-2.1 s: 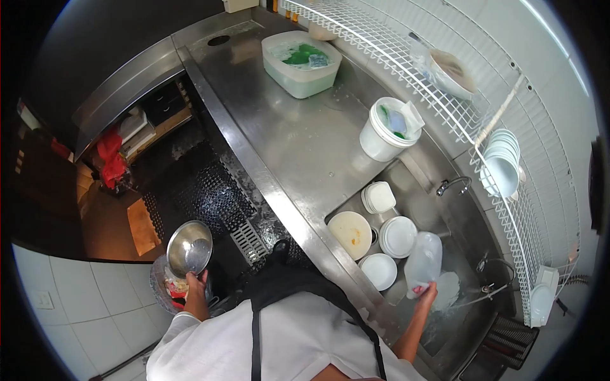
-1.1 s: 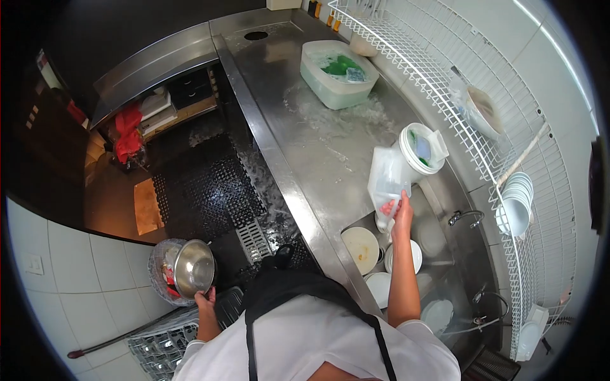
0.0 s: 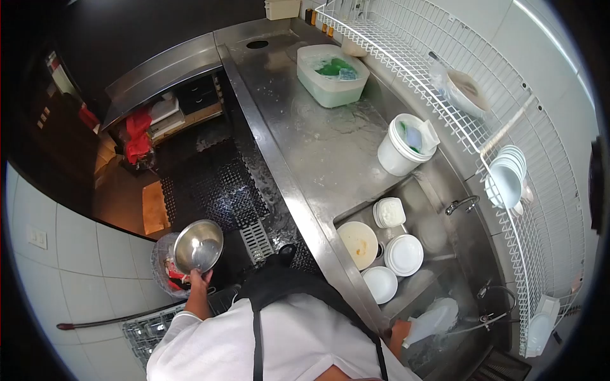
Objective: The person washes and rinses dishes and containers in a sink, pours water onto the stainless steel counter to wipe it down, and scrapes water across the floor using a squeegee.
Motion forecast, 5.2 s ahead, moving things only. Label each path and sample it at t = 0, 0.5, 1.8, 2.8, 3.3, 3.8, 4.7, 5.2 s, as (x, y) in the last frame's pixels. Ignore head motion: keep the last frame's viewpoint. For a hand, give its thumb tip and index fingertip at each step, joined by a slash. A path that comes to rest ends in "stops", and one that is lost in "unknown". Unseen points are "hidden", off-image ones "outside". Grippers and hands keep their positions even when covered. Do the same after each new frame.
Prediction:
stainless steel bowl: (198, 247) (192, 257) (202, 262) (203, 251) (204, 242) (209, 221) (321, 141) (368, 115)
translucent plastic jug scoop: (431, 321) (409, 312) (351, 204) (311, 165) (333, 159) (423, 333) (430, 307) (412, 256)
left hand: (199, 268)/(200, 264) (192, 279)/(194, 273) (204, 281)/(207, 278) (204, 271)/(207, 268) (204, 261)/(207, 257) (203, 241)/(210, 241) (303, 150)/(304, 156) (341, 139)/(337, 137)
right hand: (400, 320)/(403, 322) (416, 309)/(406, 312) (371, 209)/(367, 221) (325, 162)/(324, 178) (335, 179)/(341, 189) (405, 323)/(405, 330) (425, 323)/(420, 324) (417, 282)/(410, 286)

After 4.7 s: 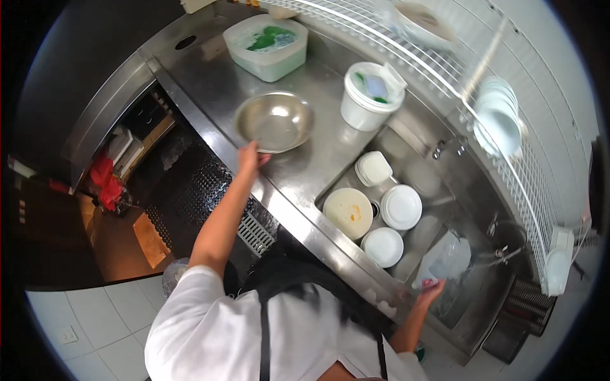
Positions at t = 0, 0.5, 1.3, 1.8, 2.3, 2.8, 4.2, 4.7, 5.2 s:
stainless steel bowl: (274, 122) (319, 77) stops
translucent plastic jug scoop: (441, 261) (376, 193) (179, 88) (190, 85) (191, 77) (189, 107) (410, 298) (413, 294) (413, 294)
long-handled floor squeegee: hidden hidden hidden hidden hidden hidden (168, 364) (176, 362) (201, 365)
left hand: (257, 141)/(261, 146) (296, 112)/(292, 111) (209, 108)/(205, 99) (185, 88)/(175, 82) (213, 102)/(213, 94) (207, 176)/(203, 167) (150, 378)/outside (150, 356)/(158, 361) (153, 356)/(167, 362)
right hand: (441, 278)/(436, 280) (420, 247)/(414, 252) (258, 135)/(258, 143) (264, 134)/(264, 144) (234, 77)/(230, 85) (272, 97)/(265, 105) (436, 278)/(438, 278) (425, 262)/(426, 262) (397, 253)/(398, 250)

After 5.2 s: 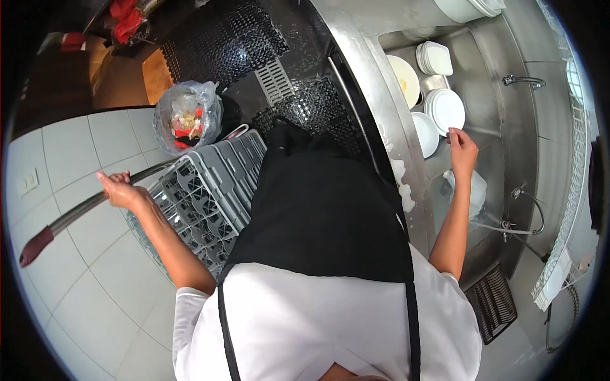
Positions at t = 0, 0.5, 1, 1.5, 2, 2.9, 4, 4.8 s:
long-handled floor squeegee: (148, 172) (141, 119) (68, 47) outside outside outside outside outside
left hand: (98, 173)/(114, 184) (93, 120)/(114, 133) unknown
right hand: (453, 131)/(452, 130) (385, 44)/(384, 42) outside unknown

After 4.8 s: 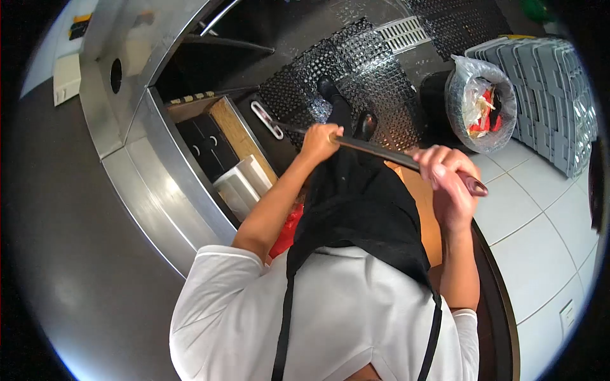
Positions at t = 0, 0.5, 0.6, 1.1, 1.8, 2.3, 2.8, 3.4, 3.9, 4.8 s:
long-handled floor squeegee: (345, 141) (317, 130) (320, 128) (320, 140) (331, 140) (294, 140) (332, 195) (188, 56) (190, 33) (166, 38)
left hand: (342, 130)/(335, 138) (308, 116)/(300, 123) (310, 116)/(302, 123) (315, 150)/(312, 151) (322, 140)/(318, 143) (299, 109)/(291, 123) (354, 121)/(338, 132) (217, 57)/(219, 56) (220, 31)/(221, 39) (209, 28)/(208, 42)
right hand: (437, 168)/(442, 183) (359, 154)/(375, 162) (379, 158)/(392, 166) (341, 113)/(352, 121) (385, 144)/(395, 153) (372, 240)/(405, 235) outside (161, 25)/(180, 31) outside/(170, 3) (108, 32)/(117, 27)

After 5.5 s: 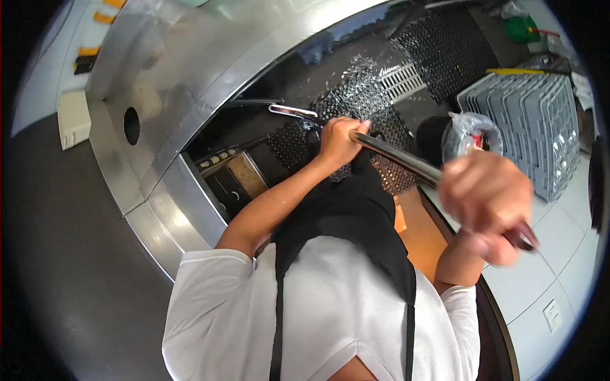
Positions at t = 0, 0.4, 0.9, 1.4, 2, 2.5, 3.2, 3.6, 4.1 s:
long-handled floor squeegee: (364, 140) (455, 129) (289, 86) (368, 79) (290, 87) (354, 134) (364, 137) (351, 119) (278, 83)
left hand: (370, 125)/(355, 137) (443, 127)/(427, 131) (278, 91)/(276, 92) (375, 87)/(361, 91) (289, 81)/(283, 85) (362, 127)/(353, 127) (366, 127)/(357, 127) (354, 105)/(344, 110) (271, 82)/(272, 80)
right hand: (477, 250)/(490, 232) (553, 212)/(550, 213) (320, 77)/(317, 83) (458, 90)/(454, 104) (322, 90)/(315, 96) (409, 188)/(397, 190) (407, 179)/(398, 181) (415, 163)/(408, 168) (295, 82)/(292, 82)

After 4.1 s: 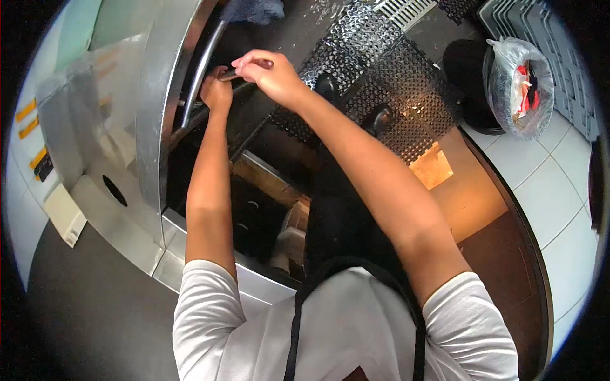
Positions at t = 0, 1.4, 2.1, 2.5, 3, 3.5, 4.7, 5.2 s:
long-handled floor squeegee: (226, 75) (492, 303) (415, 338) outside outside (202, 303) (537, 256) (579, 148)
left hand: (225, 72)/(226, 69) (492, 235)/(503, 231) (442, 218)/(462, 217) (376, 342)/(399, 361) (336, 282)/(373, 293) (278, 169)/(275, 168) (481, 150)/(469, 142) (521, 105)/(516, 99)
right hand: (240, 71)/(236, 73) (503, 380)/(493, 380) unknown

